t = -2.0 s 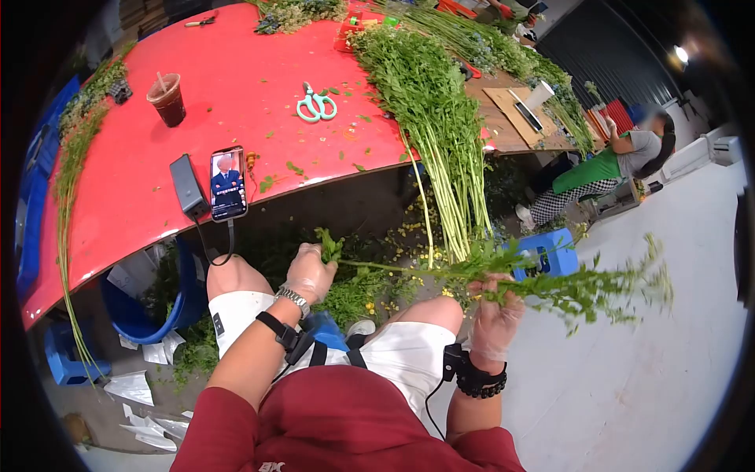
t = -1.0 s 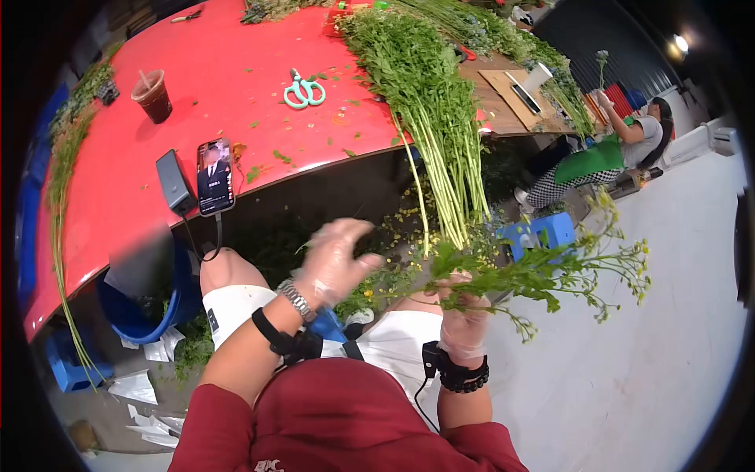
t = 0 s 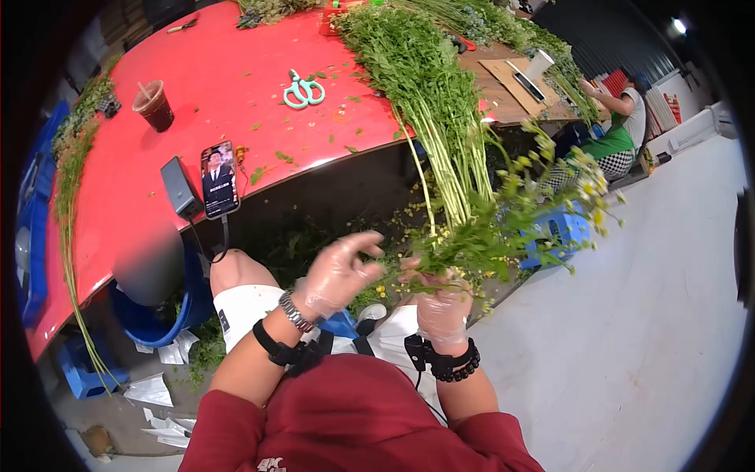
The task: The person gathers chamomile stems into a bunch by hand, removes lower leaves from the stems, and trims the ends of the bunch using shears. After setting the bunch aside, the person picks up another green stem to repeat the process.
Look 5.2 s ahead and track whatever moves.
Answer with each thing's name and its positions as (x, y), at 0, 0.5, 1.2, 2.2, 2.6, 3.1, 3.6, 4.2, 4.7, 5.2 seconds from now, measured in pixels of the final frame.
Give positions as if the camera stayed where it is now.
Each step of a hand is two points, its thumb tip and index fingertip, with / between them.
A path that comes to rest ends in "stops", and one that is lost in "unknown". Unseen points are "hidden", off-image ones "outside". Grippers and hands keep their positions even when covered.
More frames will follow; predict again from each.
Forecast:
chamomile stem: (478, 245) (386, 206) (334, 198) (346, 195) (304, 189) (340, 199) (316, 195) (329, 199) (346, 199) (314, 199)
left hand: (371, 264)/(372, 241) (361, 272)/(368, 268) (349, 262)/(345, 258) (343, 263)/(340, 259) (322, 253)/(320, 248) (340, 269)/(338, 260) (334, 264)/(329, 260) (337, 273)/(333, 269) (343, 271)/(339, 265) (329, 261)/(324, 257)
right hand: (415, 282)/(421, 267) (379, 265)/(385, 265) (378, 278)/(381, 267) (373, 297)/(370, 279) (375, 306)/(377, 287) (362, 282)/(355, 262) (360, 287)/(354, 271) (356, 275)/(357, 267) (368, 276)/(357, 253) (363, 286)/(361, 277)

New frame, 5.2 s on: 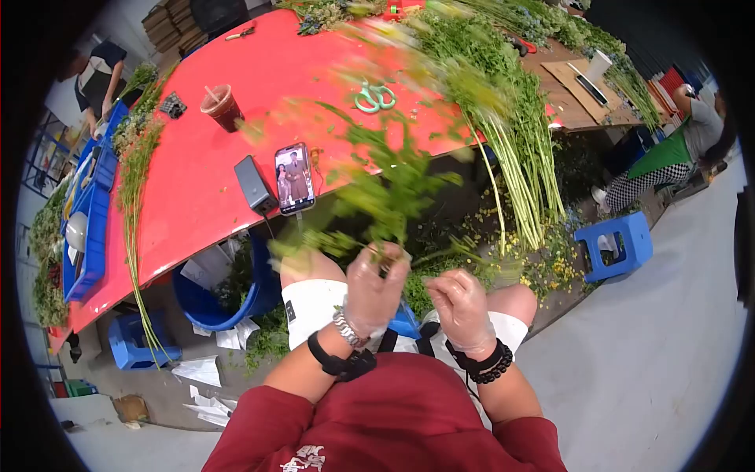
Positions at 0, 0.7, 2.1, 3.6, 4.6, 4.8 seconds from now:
chamomile stem: (389, 201) (296, 201) (389, 208) (348, 223) (121, 171) (132, 177)
left hand: (401, 261)/(397, 257) (374, 256)/(371, 252) (408, 283)/(411, 261) (358, 268)/(363, 253) (172, 221)/(176, 213) (150, 242)/(137, 241)
right hand: (432, 287)/(432, 279) (406, 293)/(401, 282) (411, 273)/(414, 262) (415, 301)/(421, 269) (500, 194)/(509, 182) (525, 188)/(535, 182)

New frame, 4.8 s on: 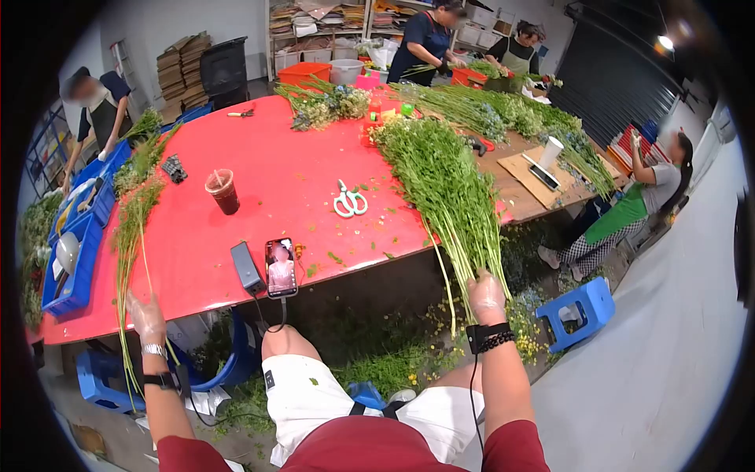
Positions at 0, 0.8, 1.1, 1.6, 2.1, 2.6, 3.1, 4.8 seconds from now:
chamomile stem: hidden (477, 162) (484, 159) (463, 144) (472, 93) (429, 159) (418, 185) (430, 201)
left hand: (148, 293)/(135, 288) (243, 354)/(240, 346) (255, 355)/(252, 346) (254, 363)/(250, 354) (264, 356)/(261, 346) (401, 274)/(399, 254) (408, 308)/(411, 299) (401, 310)/(405, 298)
right hand: (472, 279)/(481, 273) (556, 251)/(556, 253) (576, 253)/(577, 252) (555, 227)/(554, 226) (528, 249)/(519, 250) (398, 341)/(393, 334) (402, 329)/(396, 323) (401, 339)/(396, 328)

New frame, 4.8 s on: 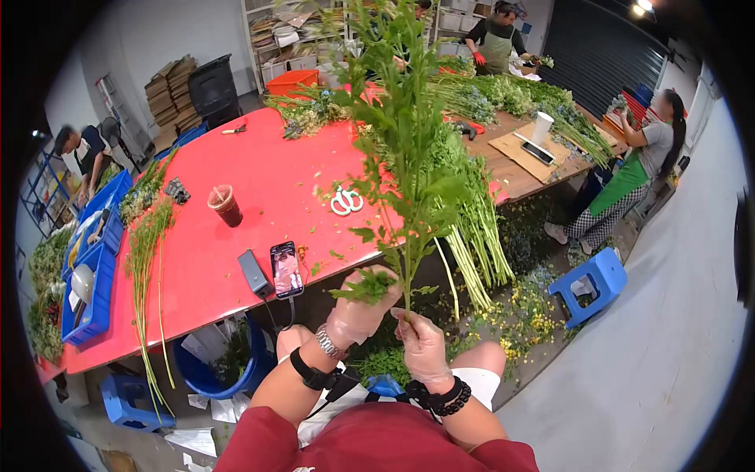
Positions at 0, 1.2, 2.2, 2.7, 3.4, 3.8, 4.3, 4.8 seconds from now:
chamomile stem: (410, 189) (387, 190) (361, 195) (359, 196) (357, 200) (375, 190) (380, 193) (403, 188)
left hand: (394, 294)/(397, 282) (367, 283)/(371, 282) (382, 304)/(369, 311) (378, 303)/(362, 306) (357, 274)/(361, 265) (370, 309)/(366, 301) (380, 299)/(369, 281) (389, 331)/(379, 330)
right hand: (399, 323)/(394, 313) (391, 327)/(385, 317) (389, 331)/(387, 322) (388, 331)/(385, 322) (383, 337)/(379, 329) (391, 333)/(388, 325) (392, 332)/(390, 323) (399, 329)/(398, 319)

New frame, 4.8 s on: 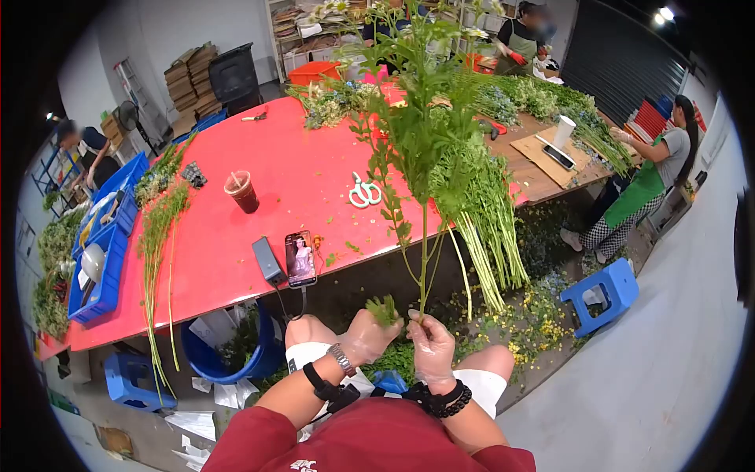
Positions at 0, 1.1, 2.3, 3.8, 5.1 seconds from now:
chamomile stem: (425, 183) (379, 187) (380, 189) (412, 176) (372, 183)
left hand: (400, 328)/(391, 325) (368, 263)/(354, 254) (372, 290)/(380, 285) (375, 290)/(360, 254) (324, 254)/(328, 223)
right hand: (411, 326)/(411, 316) (403, 330)/(402, 320) (403, 331)/(400, 321) (408, 330)/(405, 320) (401, 335)/(396, 328)

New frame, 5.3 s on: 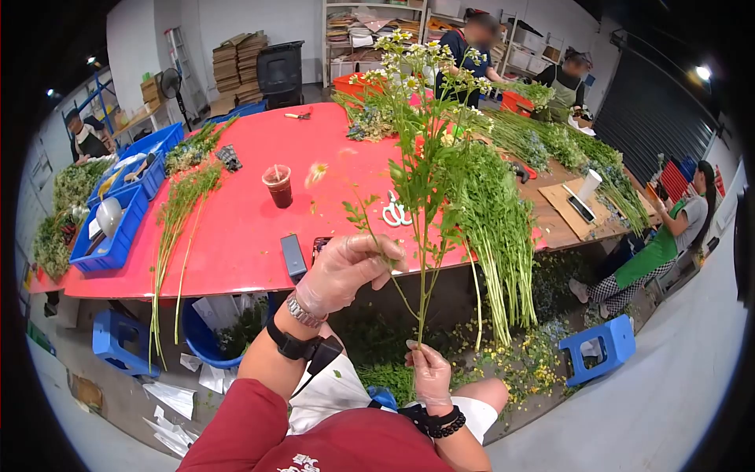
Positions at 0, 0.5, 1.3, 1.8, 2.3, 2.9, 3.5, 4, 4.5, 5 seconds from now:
chamomile stem: (422, 206) (423, 203) (406, 209) (394, 218) (367, 243) (356, 254) (365, 275) (373, 271) (372, 272) (329, 266)
left hand: (383, 263)/(396, 253) (369, 247)/(382, 232) (391, 292)/(403, 263) (400, 302)/(394, 267) (398, 298)/(394, 294) (390, 314)/(391, 310) (394, 330)/(398, 325) (390, 329)/(388, 329) (395, 334)/(400, 332) (383, 319)/(390, 317)
right hand: (414, 352)/(410, 344) (415, 351)/(411, 344) (415, 352)/(411, 343) (410, 352)/(407, 343) (422, 322)/(430, 304) (401, 310)/(409, 300) (412, 297)/(425, 273) (425, 310)/(428, 300) (414, 332)/(412, 301) (415, 346)/(412, 329)

